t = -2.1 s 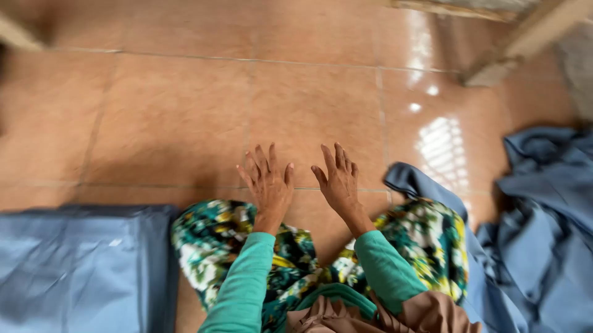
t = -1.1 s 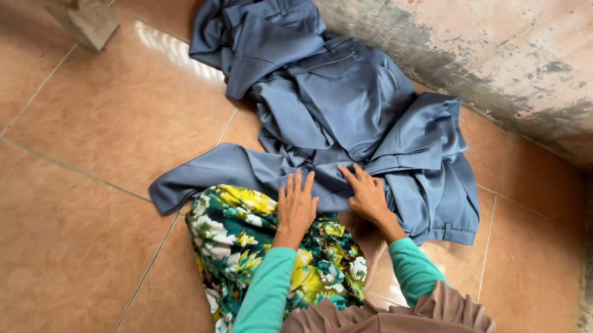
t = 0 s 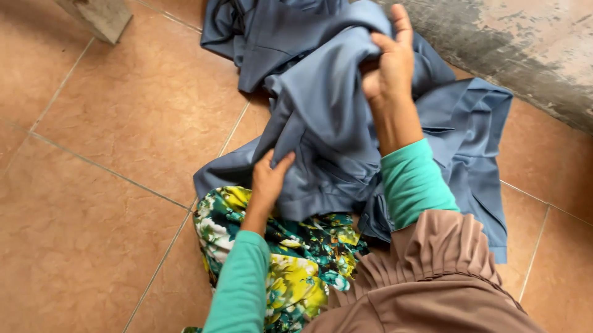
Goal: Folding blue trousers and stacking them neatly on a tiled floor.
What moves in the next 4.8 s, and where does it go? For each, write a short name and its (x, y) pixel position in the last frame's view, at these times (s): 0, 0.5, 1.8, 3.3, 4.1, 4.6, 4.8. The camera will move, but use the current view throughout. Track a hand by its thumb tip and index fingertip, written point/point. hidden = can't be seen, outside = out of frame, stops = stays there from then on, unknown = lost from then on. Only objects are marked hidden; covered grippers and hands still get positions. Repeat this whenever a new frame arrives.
blue trousers: (320, 130) (307, 124) (246, 88) (134, 237) (113, 282) outside outside
left hand: (292, 155)/(289, 151) (264, 173)/(255, 139) (232, 163)/(219, 150) outside outside outside outside/(123, 300)
right hand: (369, 37)/(398, 5) (343, 159)/(363, 120) (264, 158)/(232, 142) (141, 277)/(125, 282) (142, 272)/(140, 273) (97, 321)/(102, 317) outside

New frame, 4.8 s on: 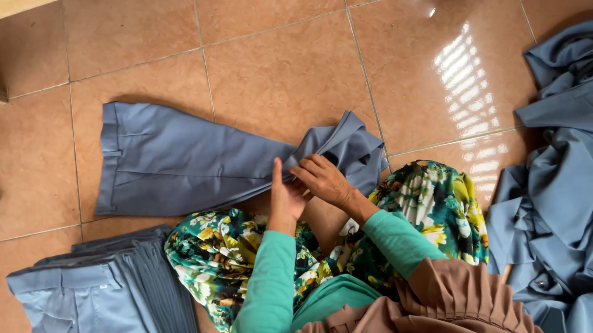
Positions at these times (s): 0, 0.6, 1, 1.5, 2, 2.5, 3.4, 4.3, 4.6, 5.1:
blue trousers: (241, 165) (223, 156) (226, 113) (229, 152) (227, 151) (230, 149) (227, 147) (232, 147) (237, 147) (300, 137)
left hand: (276, 157)/(301, 164) (208, 129)/(224, 121) (136, 117)/(159, 108) (188, 179)/(200, 184) (203, 175)/(210, 186) (201, 179)/(171, 195) (306, 130)/(303, 111) (271, 152)/(257, 138) (271, 154)/(257, 142) (367, 140)/(355, 125)
right hand: (296, 172)/(292, 169) (316, 146)/(316, 140) (343, 118)/(335, 110) (346, 166)/(335, 152) (334, 145)/(346, 134) (357, 138)/(369, 114) (307, 129)/(306, 112) (349, 145)/(373, 128) (350, 146)/(360, 141) (460, 115)/(452, 102)

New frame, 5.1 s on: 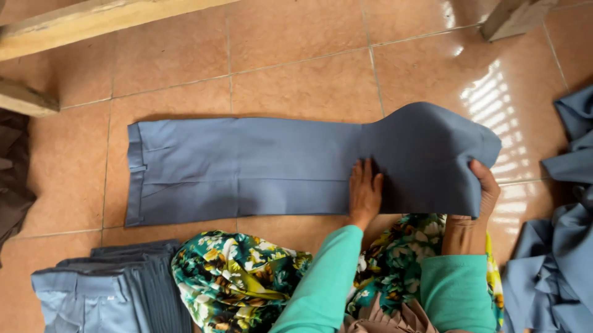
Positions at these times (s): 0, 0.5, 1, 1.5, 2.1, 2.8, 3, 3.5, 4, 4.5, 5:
blue trousers: (310, 168) (290, 166) (270, 168) (263, 165) (263, 165) (263, 165) (263, 165) (265, 168) (312, 179) (306, 177) (307, 177)
left hand: (379, 176)/(368, 159) (349, 152)/(351, 148) (289, 174)/(281, 168) (335, 185)/(332, 163) (327, 149)/(322, 130) (298, 174)/(287, 156) (296, 197)/(282, 177) (295, 201)/(280, 184) (374, 186)/(375, 184) (256, 167)/(282, 170) (264, 189)/(257, 179)
right hand: (473, 164)/(467, 149) (387, 156)/(394, 137) (344, 167)/(346, 158) (320, 173)/(322, 154) (328, 150)/(334, 132) (361, 133)/(375, 116) (384, 142)/(397, 119) (373, 179)/(379, 173) (378, 184)/(389, 172) (277, 218)/(276, 198) (348, 185)/(347, 177)

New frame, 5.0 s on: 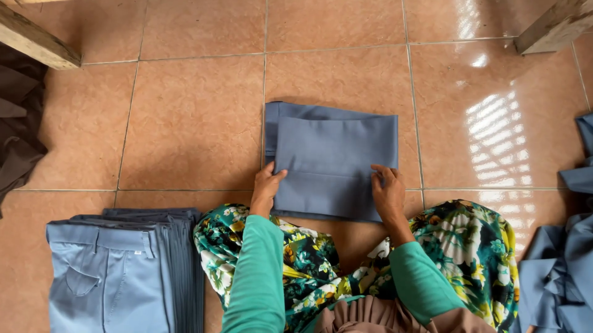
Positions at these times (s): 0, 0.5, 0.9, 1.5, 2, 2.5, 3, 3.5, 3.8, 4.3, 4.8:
blue trousers: (332, 164) (325, 163) (325, 163) (325, 163) (325, 163) (331, 155) (330, 167) (288, 182) (332, 147) (340, 145) (339, 154)
left hand: (288, 170)/(281, 160) (272, 170)/(262, 155) (294, 163)/(289, 149) (286, 162)/(277, 145) (285, 162)/(276, 145) (296, 180)/(265, 168) (300, 185)/(293, 183) (296, 164)/(284, 166) (354, 172)/(359, 194) (304, 177)/(293, 178) (356, 187)/(351, 166)
right hand: (374, 175)/(373, 167) (356, 180)/(360, 168) (360, 165)/(365, 149) (354, 134)/(364, 118) (341, 192)/(351, 171) (363, 171)/(362, 151) (351, 227)/(356, 178) (345, 215)/(338, 216) (363, 176)/(363, 175) (380, 182)/(384, 170) (390, 188)/(399, 173)

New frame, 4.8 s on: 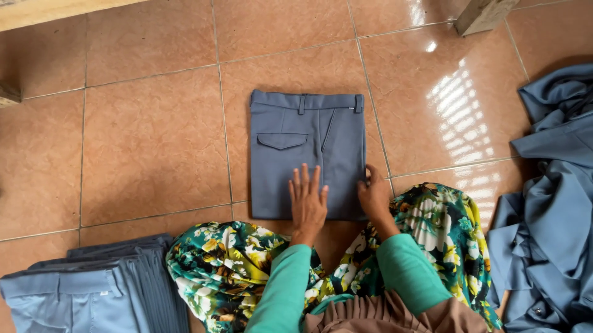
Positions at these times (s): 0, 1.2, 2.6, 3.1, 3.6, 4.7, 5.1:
blue trousers: (308, 155) (309, 151) (310, 149) (308, 154) (304, 183) outside outside
left hand: (326, 187)/(318, 167) (285, 139)/(272, 121) (332, 172)/(332, 185) (328, 199)/(327, 198) (312, 229)/(308, 226) outside outside
right hand: (361, 181)/(368, 165) (351, 138)/(365, 118) (350, 132)/(368, 114) (345, 168)/(347, 160) (350, 143)/(352, 145) (113, 280)/(122, 250) (117, 275)/(121, 243)

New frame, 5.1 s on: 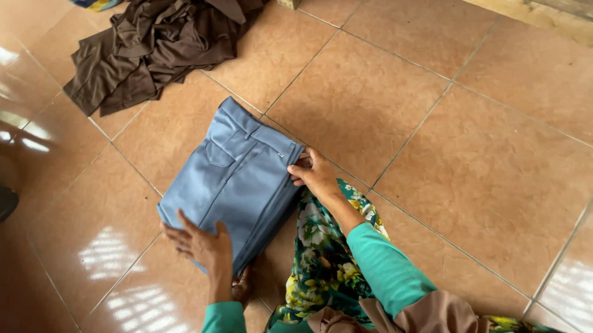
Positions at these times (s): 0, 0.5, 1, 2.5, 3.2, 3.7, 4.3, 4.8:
blue trousers: (232, 183) (235, 198) hidden hidden hidden hidden hidden hidden
left hand: (220, 227)/(176, 211) (341, 159)/(332, 132) (458, 203)/(459, 177) outside outside (567, 249)/(536, 230) (584, 281)/(572, 266) (450, 220)/(439, 221)
right hand: (288, 167)/(299, 150) (355, 154)/(371, 135) (482, 211)/(510, 203) outside outside outside outside (507, 250)/(509, 245)

